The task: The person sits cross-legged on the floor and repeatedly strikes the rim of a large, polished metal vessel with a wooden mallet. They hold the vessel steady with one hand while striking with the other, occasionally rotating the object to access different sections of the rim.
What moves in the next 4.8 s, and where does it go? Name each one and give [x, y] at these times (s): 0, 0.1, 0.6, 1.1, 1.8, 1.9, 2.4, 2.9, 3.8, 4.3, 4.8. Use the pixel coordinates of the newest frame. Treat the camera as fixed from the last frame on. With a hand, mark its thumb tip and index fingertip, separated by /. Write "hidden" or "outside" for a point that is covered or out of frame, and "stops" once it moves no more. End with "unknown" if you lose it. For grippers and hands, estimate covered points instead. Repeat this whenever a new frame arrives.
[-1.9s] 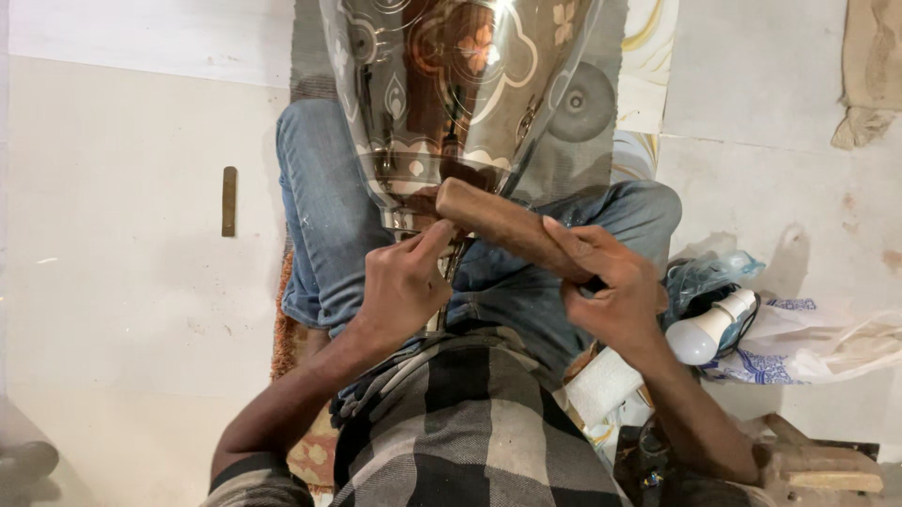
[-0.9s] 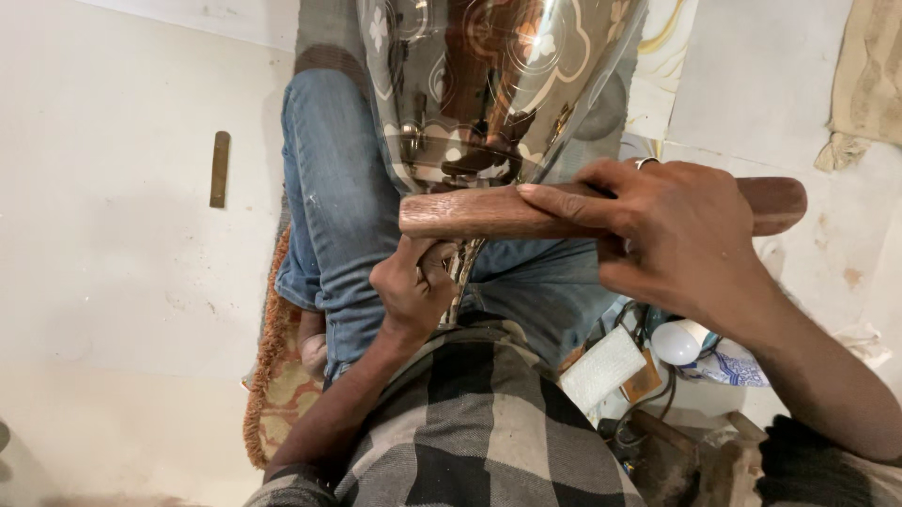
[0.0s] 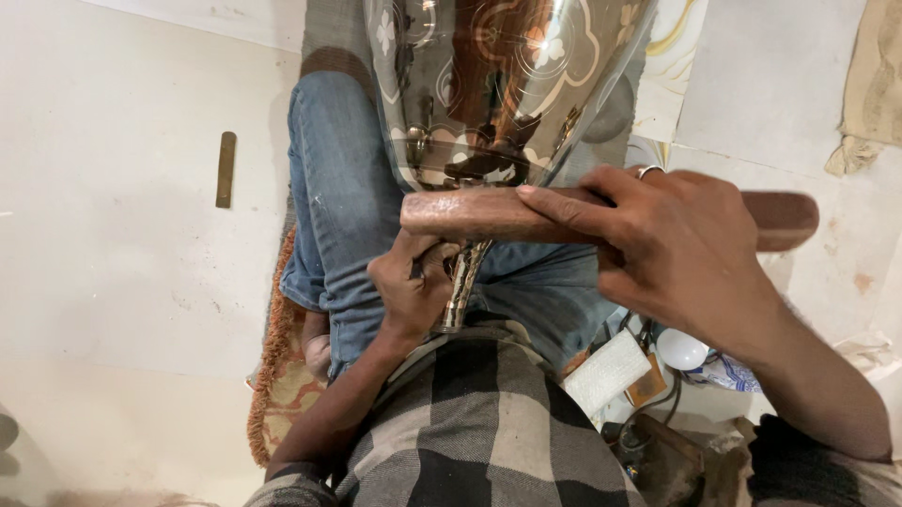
large polished engraved metal vessel: [490, 96] [495, 95] [491, 107] [492, 104] [491, 99] [497, 99] [491, 99] [494, 116] [482, 128] [477, 117] [480, 109]
wooden stick mallet: [606, 217] [586, 214] [556, 260] [577, 315] [591, 195] [588, 210] [557, 202] [569, 294] [552, 340] [568, 368] [544, 332]
small metal chisel: hidden hidden [494, 233] [507, 263] [464, 227] [466, 228] [477, 231] [503, 245] [501, 291] [491, 295] [488, 274]
left hand: [446, 237]/[447, 227] [444, 235]/[447, 223] [444, 251]/[499, 225] [465, 247]/[518, 253] [441, 248]/[464, 209] [442, 229]/[452, 205] [460, 235]/[487, 211] [463, 253]/[512, 231] [477, 282]/[503, 281] [463, 280]/[504, 300] [450, 259]/[500, 265]
right hand: [605, 239]/[531, 180] [613, 246]/[541, 188] [555, 302]/[573, 247] [566, 328]/[595, 304] [619, 254]/[594, 183] [610, 235]/[569, 167] [545, 259]/[571, 191] [549, 340]/[576, 290] [544, 366]/[574, 339] [550, 364]/[575, 350] [546, 355]/[577, 332]

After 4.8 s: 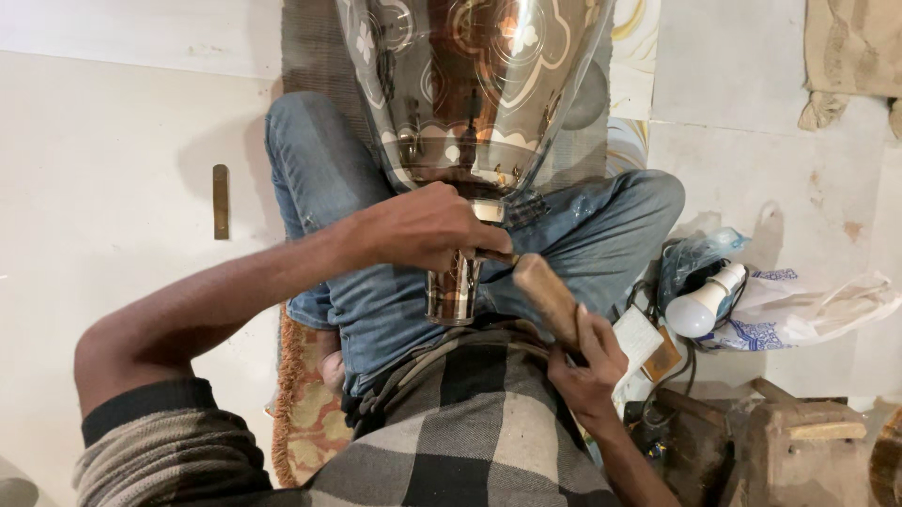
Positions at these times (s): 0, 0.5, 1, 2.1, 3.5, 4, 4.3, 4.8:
wooden stick mallet: [558, 310] [600, 244] [566, 177] [591, 212] [587, 341] [571, 227] [553, 219] [578, 208]
small metal chisel: [496, 256] [486, 230] [455, 221] [493, 224] [483, 273] [463, 230] [456, 228] [470, 226]
left hand: [457, 247]/[507, 246] [443, 245]/[489, 216] [441, 232]/[458, 201] [453, 250]/[497, 208] [450, 269]/[492, 267] [445, 244]/[469, 214] [433, 246]/[459, 207] [441, 237]/[475, 205]
right hand: [563, 333]/[591, 304] [593, 284]/[604, 228] [598, 235]/[565, 161] [579, 267]/[598, 206] [570, 336]/[593, 317] [600, 274]/[587, 209] [591, 261]/[565, 185] [574, 263]/[588, 197]

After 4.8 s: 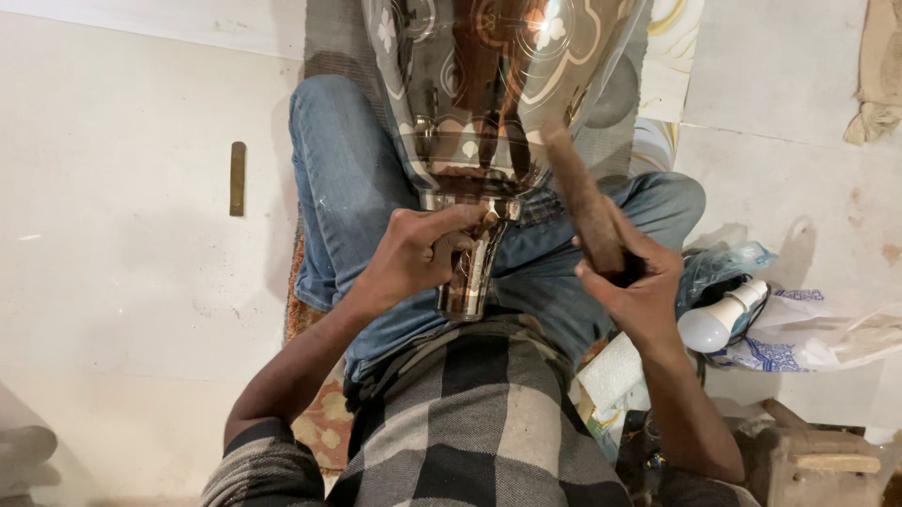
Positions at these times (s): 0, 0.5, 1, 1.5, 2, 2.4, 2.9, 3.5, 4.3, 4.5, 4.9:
large polished engraved metal vessel: [493, 92] [495, 93] [489, 88] [485, 90] [486, 87] [487, 70] stops
wooden stick mallet: [591, 214] [571, 242] [583, 269] [573, 261] [569, 193] [549, 139] [512, 133] [522, 143] [608, 214] [627, 265] [616, 266]
small metal chisel: [479, 225] [476, 228] [483, 241] [477, 234] [465, 225] [446, 218] [435, 218] [444, 217] [482, 229] [493, 242] [491, 246]
left hand: [450, 234]/[486, 204] [459, 242]/[495, 208] [462, 258]/[494, 230] [466, 262]/[484, 229] [452, 237]/[473, 213] [446, 238]/[449, 202] [435, 234]/[435, 198] [442, 228]/[443, 194] [460, 237]/[491, 215] [475, 257]/[500, 231] [461, 261]/[503, 231]
right hand: [581, 270]/[601, 204] [598, 282]/[602, 216] [590, 310]/[601, 261] [573, 302]/[593, 250] [597, 247]/[584, 175] [605, 201]/[554, 122] [575, 168]/[488, 115] [569, 181]/[500, 110] [597, 272]/[606, 200] [599, 299]/[619, 245] [611, 294]/[617, 241]

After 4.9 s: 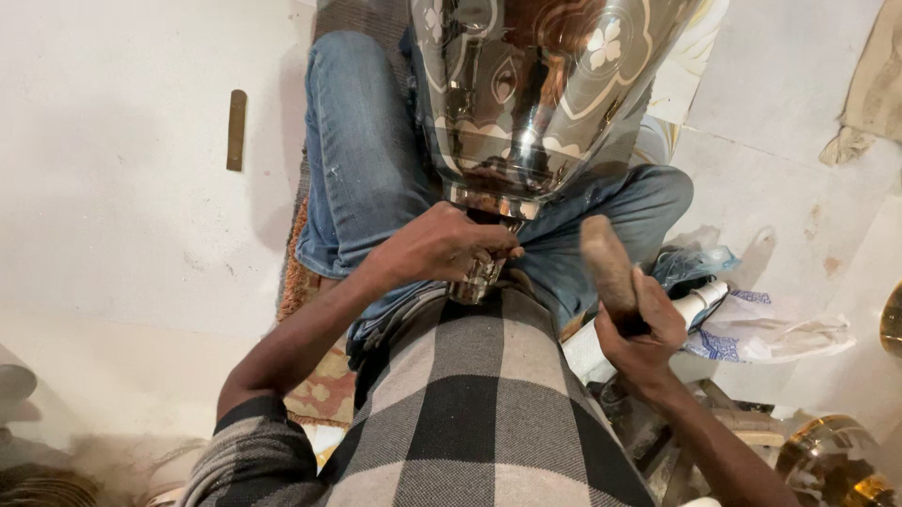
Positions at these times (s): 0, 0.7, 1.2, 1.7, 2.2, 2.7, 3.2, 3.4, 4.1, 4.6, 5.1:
large polished engraved metal vessel: [527, 87] [528, 84] [528, 80] [530, 82] [529, 88] [524, 97] stops
wooden stick mallet: [615, 282] [606, 218] [585, 195] [575, 181] [585, 206] [581, 253] [581, 293] [643, 343] [570, 338] [598, 272] [578, 230]
small metal chisel: [507, 251] [468, 234] [462, 230] [476, 224] [491, 229] [488, 240] [509, 248] [510, 272] [511, 295] [489, 255] [467, 242]
left hand: [477, 260]/[521, 239] [465, 234]/[483, 212] [458, 236]/[464, 212] [470, 230]/[479, 203] [479, 240]/[489, 214] [475, 258]/[503, 223] [481, 263]/[511, 247] [477, 263]/[524, 268] [480, 260]/[515, 283] [472, 262]/[502, 246] [464, 246]/[476, 232]
right hand: [605, 303]/[621, 262] [627, 246]/[591, 169] [610, 223]/[542, 170] [601, 234]/[583, 158] [621, 259]/[589, 199] [610, 294]/[595, 225] [600, 334]/[617, 281] [592, 343]/[612, 333] [570, 337]/[591, 320] [600, 304]/[610, 262] [608, 264]/[560, 203]

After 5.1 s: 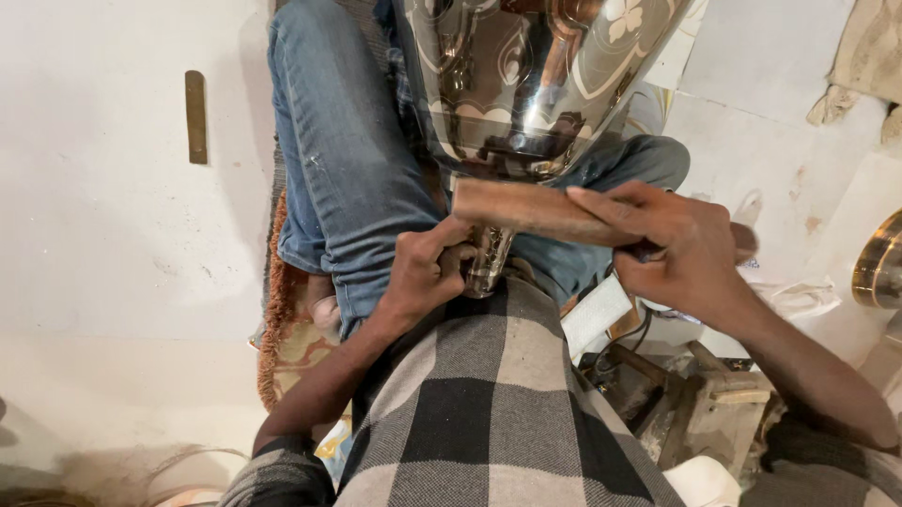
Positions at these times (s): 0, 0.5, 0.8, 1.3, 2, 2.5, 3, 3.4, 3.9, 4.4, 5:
large polished engraved metal vessel: [524, 77] [529, 82] [525, 86] [528, 95] [523, 94] [526, 93] [524, 91] [525, 92] [526, 93] [526, 94] [518, 102]
wooden stick mallet: [595, 220] [569, 197] [567, 202] [629, 194] [601, 258] [587, 250] [617, 232] [624, 213] [630, 213] [625, 217] [603, 266]
small metal chisel: [471, 235] [470, 228] [489, 228] [499, 236] [493, 244] [494, 246] hidden hidden hidden hidden [519, 246]
left hand: [467, 239]/[481, 224] [473, 240]/[475, 213] [480, 239]/[492, 213] [487, 239]/[506, 221] [476, 258]/[505, 239] [482, 241]/[505, 228] [481, 242]/[494, 236] [475, 242]/[476, 232] [489, 239]/[484, 223] [481, 241]/[493, 232] [484, 264]/[525, 236]
right hand: [626, 255]/[575, 192] [604, 241]/[566, 168] [589, 249]/[580, 182] [628, 251]/[628, 187] [622, 289]/[604, 230] [618, 291]/[607, 233] [631, 250]/[598, 201] [633, 232]/[568, 194] [629, 227]/[582, 183] [638, 241]/[591, 195] [614, 290]/[639, 240]

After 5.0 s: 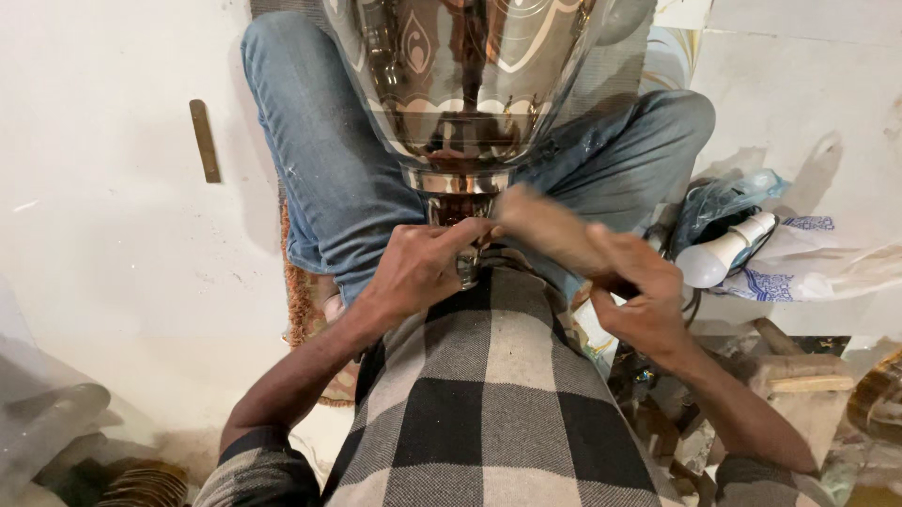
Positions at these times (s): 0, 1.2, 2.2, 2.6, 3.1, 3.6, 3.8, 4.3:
large polished engraved metal vessel: [462, 76] [462, 77] [458, 124] [457, 121] [456, 117] [459, 116] [461, 108] [449, 113]
wooden stick mallet: [581, 248] [575, 200] [565, 229] [585, 210] [569, 238] [576, 264] [575, 255] [591, 221]
small metal chisel: [488, 234] [467, 231] [468, 203] [470, 200] [491, 199] [500, 223] [501, 216] [456, 199]
left hand: [454, 255]/[490, 222] [451, 241]/[461, 216] [446, 206]/[471, 190] [446, 216]/[472, 184] [452, 211]/[495, 194] [457, 206]/[508, 211] [444, 193]/[499, 200] [437, 207]/[464, 183]
right hand: [600, 273]/[614, 216] [618, 231]/[578, 182] [540, 271]/[577, 212] [576, 269]/[603, 203] [590, 295]/[597, 235] [572, 294]/[601, 260] [584, 282]/[620, 249] [607, 256]/[621, 206]

